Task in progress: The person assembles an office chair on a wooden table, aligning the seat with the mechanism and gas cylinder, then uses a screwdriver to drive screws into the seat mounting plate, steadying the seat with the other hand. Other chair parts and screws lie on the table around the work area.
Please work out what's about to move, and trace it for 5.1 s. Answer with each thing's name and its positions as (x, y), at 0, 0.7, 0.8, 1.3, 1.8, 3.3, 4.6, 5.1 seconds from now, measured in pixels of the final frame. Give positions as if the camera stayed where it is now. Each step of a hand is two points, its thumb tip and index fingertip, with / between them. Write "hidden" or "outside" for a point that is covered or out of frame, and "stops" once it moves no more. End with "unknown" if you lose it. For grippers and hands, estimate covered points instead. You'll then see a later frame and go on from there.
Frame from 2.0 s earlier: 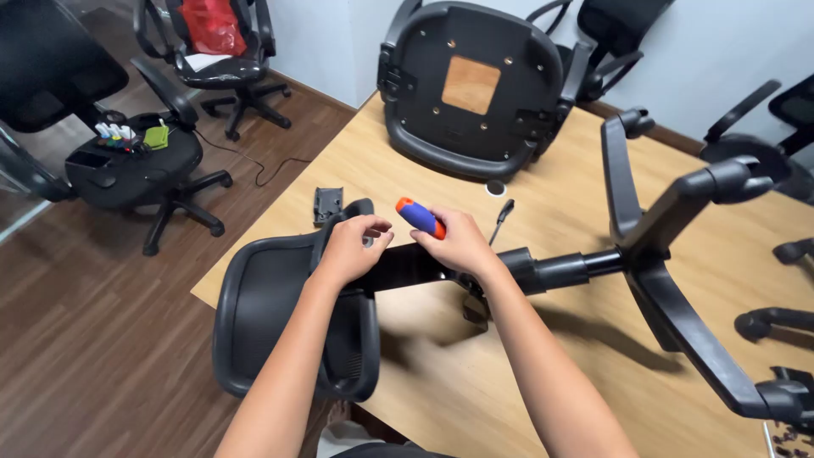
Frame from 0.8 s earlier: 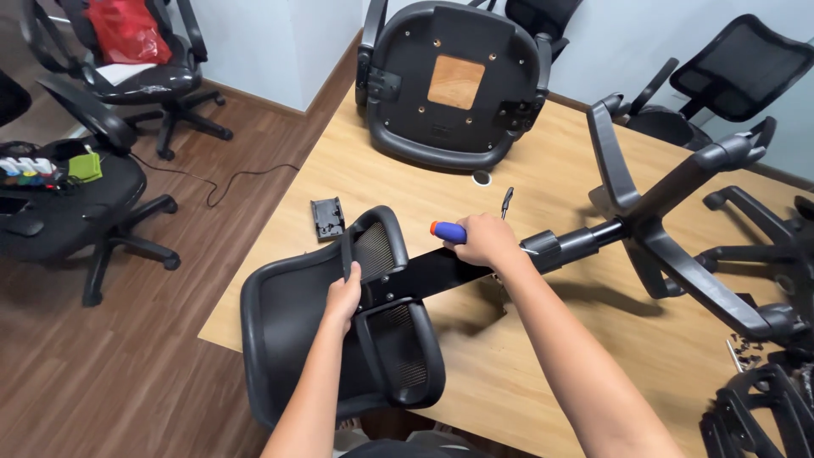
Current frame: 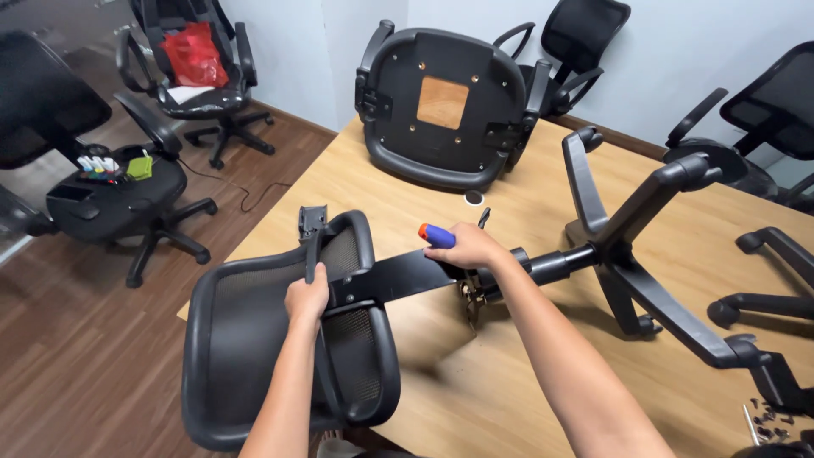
blue and orange screwdriver: (443, 238) (430, 226) (429, 218) (431, 187) (492, 223) (533, 264) (371, 187) (368, 229)
chair frame with mesh backrest, gas cylinder and wheeled base: (483, 280) (459, 271) (452, 269) (429, 257) (468, 294) (473, 335) (396, 271) (391, 255)
left hand: (320, 263)/(319, 282) (304, 234)/(299, 252) (303, 222)/(299, 241) (323, 145)/(312, 158) (399, 148)/(384, 153) (461, 146)/(445, 135) (256, 210)/(251, 223) (262, 206)/(259, 223)
right hand: (427, 254)/(449, 256) (413, 244)/(438, 247) (410, 235)/(435, 241) (406, 197)/(429, 212) (462, 226)/(480, 251) (493, 268)/(513, 291) (349, 203)/(373, 211) (377, 234)/(371, 228)

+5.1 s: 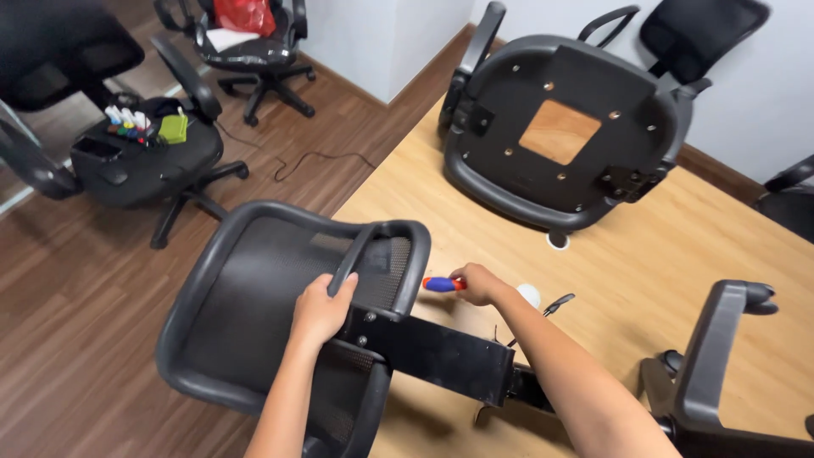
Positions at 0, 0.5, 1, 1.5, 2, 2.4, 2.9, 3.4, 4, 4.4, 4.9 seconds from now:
chair frame with mesh backrest, gas cylinder and wheeled base: (511, 382) (509, 368) (511, 372) (519, 388) (519, 402) (524, 412) (532, 429) outside outside outside (631, 440)
left hand: (353, 277)/(343, 288) (356, 263)/(346, 275) (363, 261)/(352, 275) (361, 266)/(348, 275) (368, 281)/(353, 283) (349, 324)/(328, 322) (329, 382)/(304, 378) (326, 404)/(316, 417) (475, 350)/(435, 316) (618, 359)/(594, 244) (658, 240)/(644, 218)
right hand: (460, 295)/(451, 282) (464, 293)/(458, 283) (464, 259)/(454, 262) (487, 383)/(501, 315) (494, 375)/(503, 335) (482, 378)/(493, 342) (492, 380)/(504, 350) (505, 363)/(505, 332) (590, 335)/(578, 310) (642, 314)/(617, 296) (665, 331)/(641, 321)

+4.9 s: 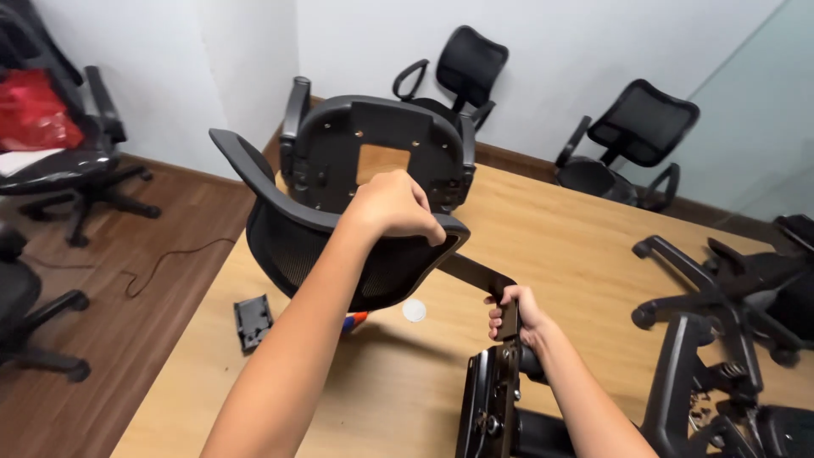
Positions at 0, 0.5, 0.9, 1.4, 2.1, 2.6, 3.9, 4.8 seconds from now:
chair frame with mesh backrest, gas cylinder and wheeled base: (496, 401) (533, 424) (583, 447) (608, 451) (614, 452) (616, 450) outside outside
left hand: (430, 245)/(421, 232) (531, 244)/(509, 222) (633, 273)/(617, 246) (666, 291)/(674, 269) (676, 305)/(663, 289) (655, 308)/(649, 295) (635, 301)/(622, 253) (626, 299)/(614, 256)
right hand: (504, 300)/(489, 300) (552, 348)/(542, 349) (594, 385)/(580, 384) (616, 403)/(603, 407) (609, 414)/(595, 419) (604, 424)/(585, 428) (594, 431)/(583, 439) (686, 442)/outside

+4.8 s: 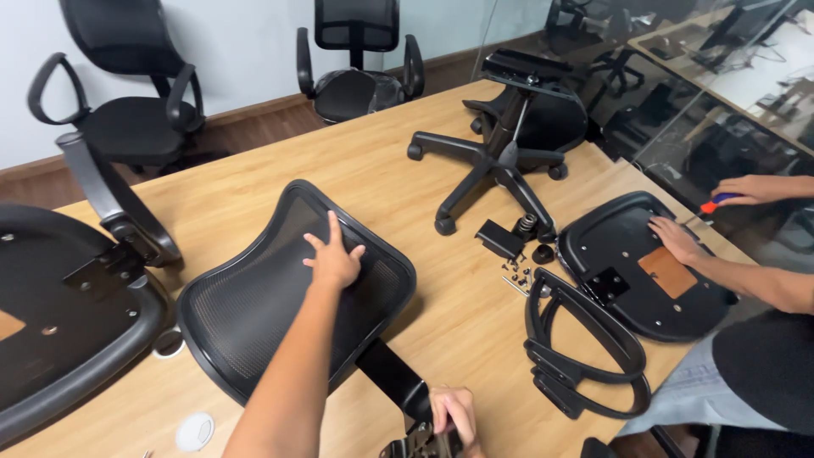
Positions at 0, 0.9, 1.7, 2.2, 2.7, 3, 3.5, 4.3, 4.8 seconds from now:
chair frame with mesh backrest, gas cylinder and wheeled base: (426, 440) (444, 408) (452, 401) (446, 405) (440, 437) (438, 430) (448, 431) outside outside
left hand: (364, 250)/(328, 212) (430, 372)/(408, 344) (444, 433)/(427, 434) (435, 422)/(419, 421) (425, 429)/(411, 410) (412, 426)/(394, 408) (420, 425)/(402, 418) outside outside
right hand: (447, 400)/(444, 426) (467, 334)/(470, 359) (465, 316)/(465, 339) (472, 369)/(476, 349) outside outside outside outside outside

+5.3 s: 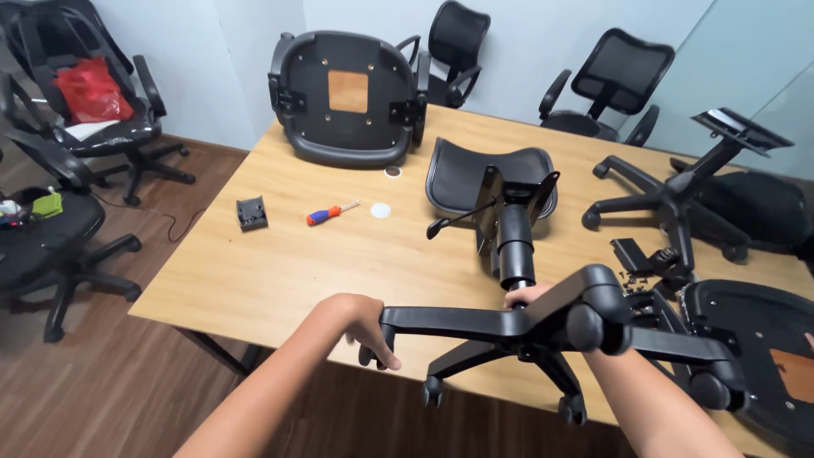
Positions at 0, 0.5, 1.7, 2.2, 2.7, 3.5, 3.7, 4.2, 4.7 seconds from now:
chair frame with mesh backrest, gas cylinder and wheeled base: (514, 206) (484, 195) (451, 191) (445, 192) (441, 190) (443, 190) (442, 184) (450, 202) (450, 202)
left hand: (391, 372)/(379, 344) (383, 298)/(388, 286) (437, 199)/(418, 199) (427, 192)/(419, 202) (407, 186)/(402, 184) (396, 172)/(393, 171) (375, 139)/(373, 140) (310, 83)/(308, 85) (281, 79)/(277, 78)
right hand: (517, 319)/(509, 311) (464, 296)/(458, 294) (429, 182)/(455, 186) (421, 176)/(424, 188) (422, 156)/(448, 138) (425, 161)/(442, 147) (418, 153)/(435, 133) (343, 68)/(345, 38) (292, 54)/(294, 34)

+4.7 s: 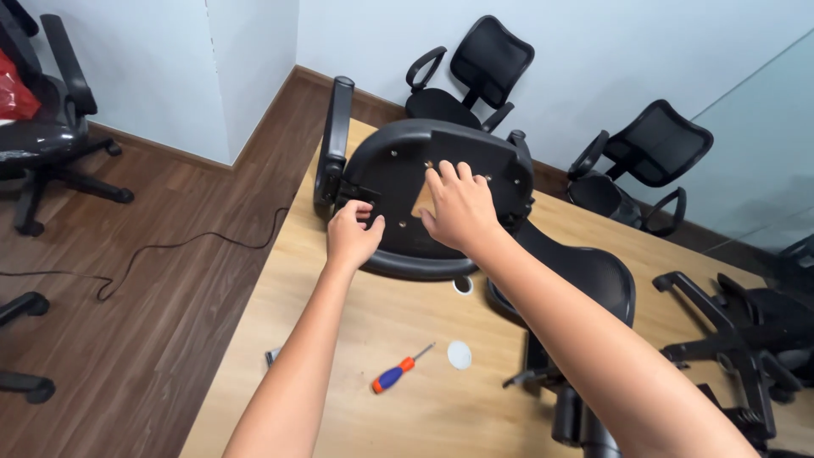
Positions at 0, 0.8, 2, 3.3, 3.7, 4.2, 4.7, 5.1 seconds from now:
black chair seat with armrests: (426, 197) (429, 201) (475, 222) (559, 301) (560, 307) (567, 315) (576, 320) (606, 330)
left hand: (382, 219)/(369, 209) (349, 194)/(307, 177) (462, 216)/(470, 178) (712, 364)/(720, 357) (717, 408)/(733, 402) (713, 414)/(732, 413) (616, 315)/(645, 275) (679, 325)/(678, 283)
right hand: (427, 214)/(434, 183) (370, 157)/(362, 127) (531, 231)/(537, 195) (649, 377)/(669, 345) (683, 393)/(662, 383) (730, 371)/(739, 353) (712, 377)/(719, 376) (705, 377)/(758, 350)

